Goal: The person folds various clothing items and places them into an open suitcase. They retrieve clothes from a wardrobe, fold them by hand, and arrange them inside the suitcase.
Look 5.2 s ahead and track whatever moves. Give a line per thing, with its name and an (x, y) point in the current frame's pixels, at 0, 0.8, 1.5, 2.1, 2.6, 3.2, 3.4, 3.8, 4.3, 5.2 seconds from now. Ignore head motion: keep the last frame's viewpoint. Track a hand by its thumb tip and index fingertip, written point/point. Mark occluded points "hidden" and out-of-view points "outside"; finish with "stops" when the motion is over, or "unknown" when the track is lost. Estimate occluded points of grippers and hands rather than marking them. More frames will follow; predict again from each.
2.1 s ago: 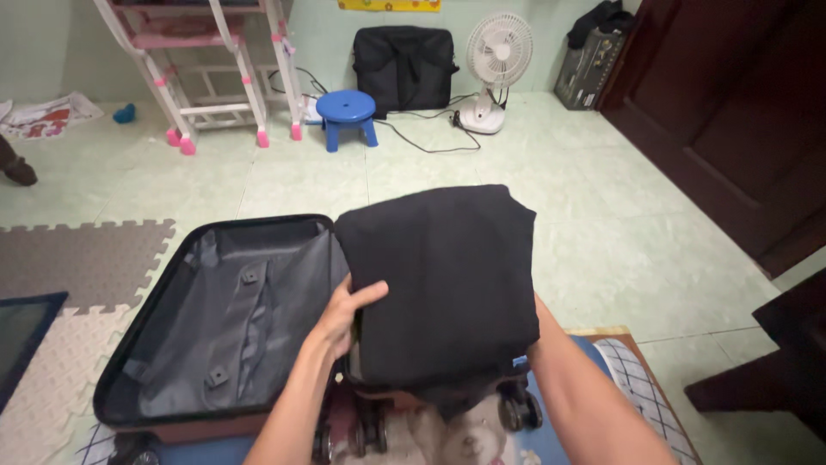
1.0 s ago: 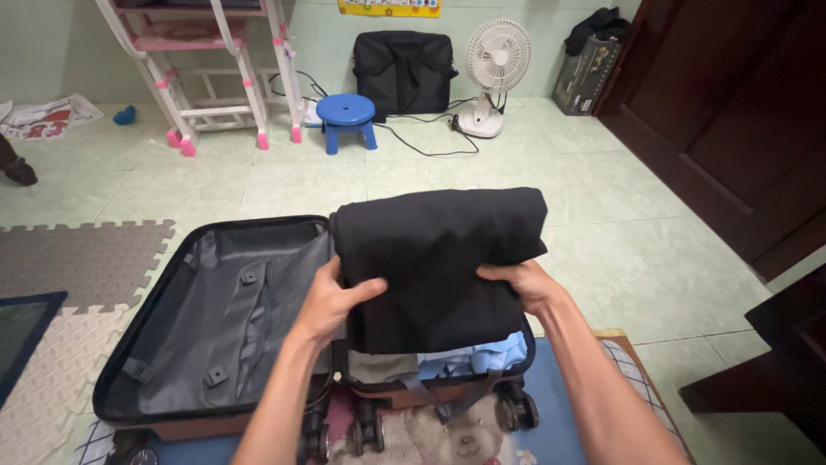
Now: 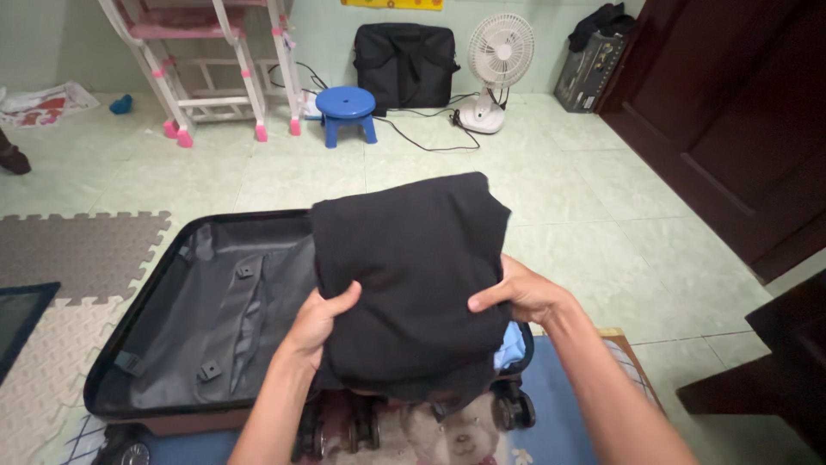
folded black garment: (410, 282) (409, 257) (419, 242) (428, 210) (428, 244) (431, 241) (428, 246) stops
left hand: (357, 286)/(368, 272) (364, 277)/(373, 258) (382, 250)/(391, 238) (396, 211)/(398, 205) (400, 243)/(394, 229) (425, 242)/(415, 216) (427, 245)/(416, 220) (427, 252)/(413, 231) (433, 262)/(421, 239) (435, 265)/(423, 240)
right hand: (474, 306)/(454, 261) (459, 285)/(450, 246) (468, 258)/(459, 230) (459, 205)/(458, 190) (461, 244)/(458, 237) (443, 221)/(452, 203) (437, 229)/(448, 211) (435, 240)/(447, 223) (433, 246)/(446, 226) (419, 234)/(435, 213)

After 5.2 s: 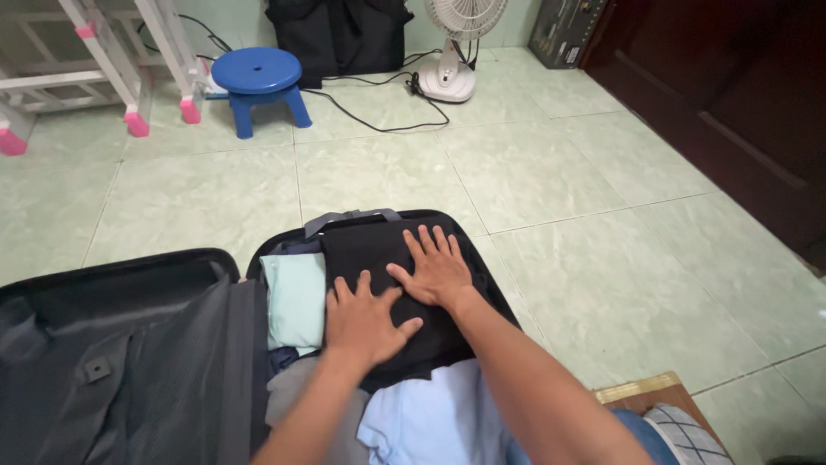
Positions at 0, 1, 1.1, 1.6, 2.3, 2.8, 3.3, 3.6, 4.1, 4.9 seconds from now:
folded black garment: (395, 292) (396, 286) (396, 285) (396, 279) (392, 284) (397, 293) (432, 307) stops
open pink hard-shell suitcase: (252, 368) (252, 368) (252, 368) (252, 368) (252, 368) (252, 368) (252, 368) (252, 368) (266, 402) (292, 408)
left hand: (418, 327)/(394, 281) (429, 348)/(392, 294) (425, 345)/(391, 293) (400, 372)/(369, 336) (399, 377)/(368, 340) (406, 389)/(373, 349) (374, 448)/(347, 405) outside outside outside
right hand: (388, 269)/(409, 231) (405, 293)/(420, 256) (404, 292)/(417, 255) (404, 307)/(420, 268) (385, 262)/(422, 226) (399, 313)/(422, 270) (434, 361)/(444, 322) (510, 350)/(515, 314) (510, 348)/(517, 344) (559, 346)/(568, 343)

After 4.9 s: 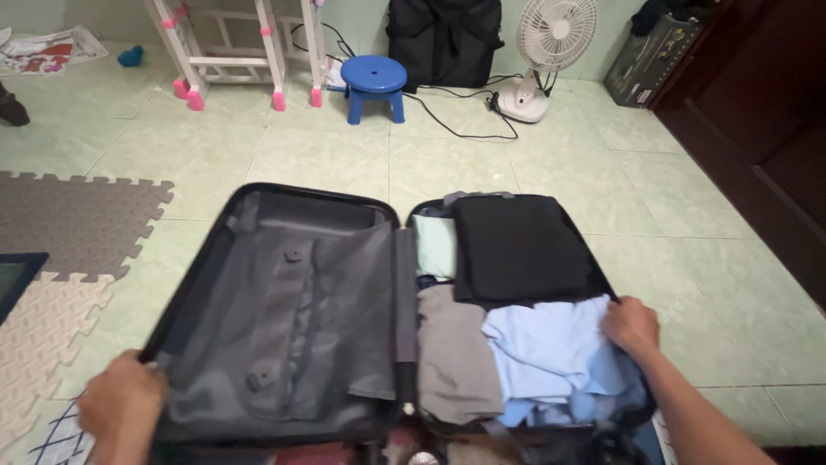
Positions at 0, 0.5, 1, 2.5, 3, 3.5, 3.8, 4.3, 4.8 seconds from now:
open pink hard-shell suitcase: (403, 316) (408, 324) (421, 337) stops
left hand: (155, 367)/(139, 361) (162, 383)/(148, 368) (301, 329)/(285, 304) (467, 280)/(457, 242) outside unknown
right hand: (611, 307)/(617, 309) (612, 316)/(615, 319) (530, 283)/(539, 262) (555, 263)/(569, 226) outside unknown

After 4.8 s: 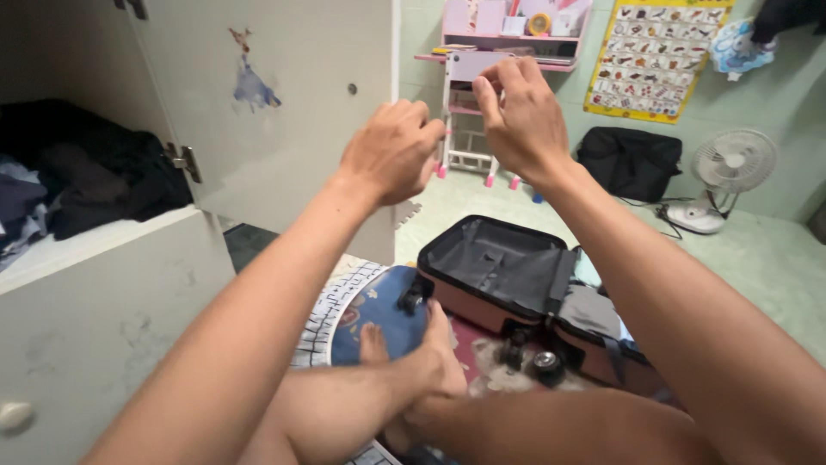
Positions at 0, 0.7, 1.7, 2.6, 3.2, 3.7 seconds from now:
left hand: (427, 156)/(429, 141) (454, 157)/(447, 151) (127, 155)/(102, 136) outside outside outside
right hand: (479, 83)/(485, 81) (475, 69)/(479, 79) (164, 106)/(165, 93) outside (30, 97)/(41, 95) outside

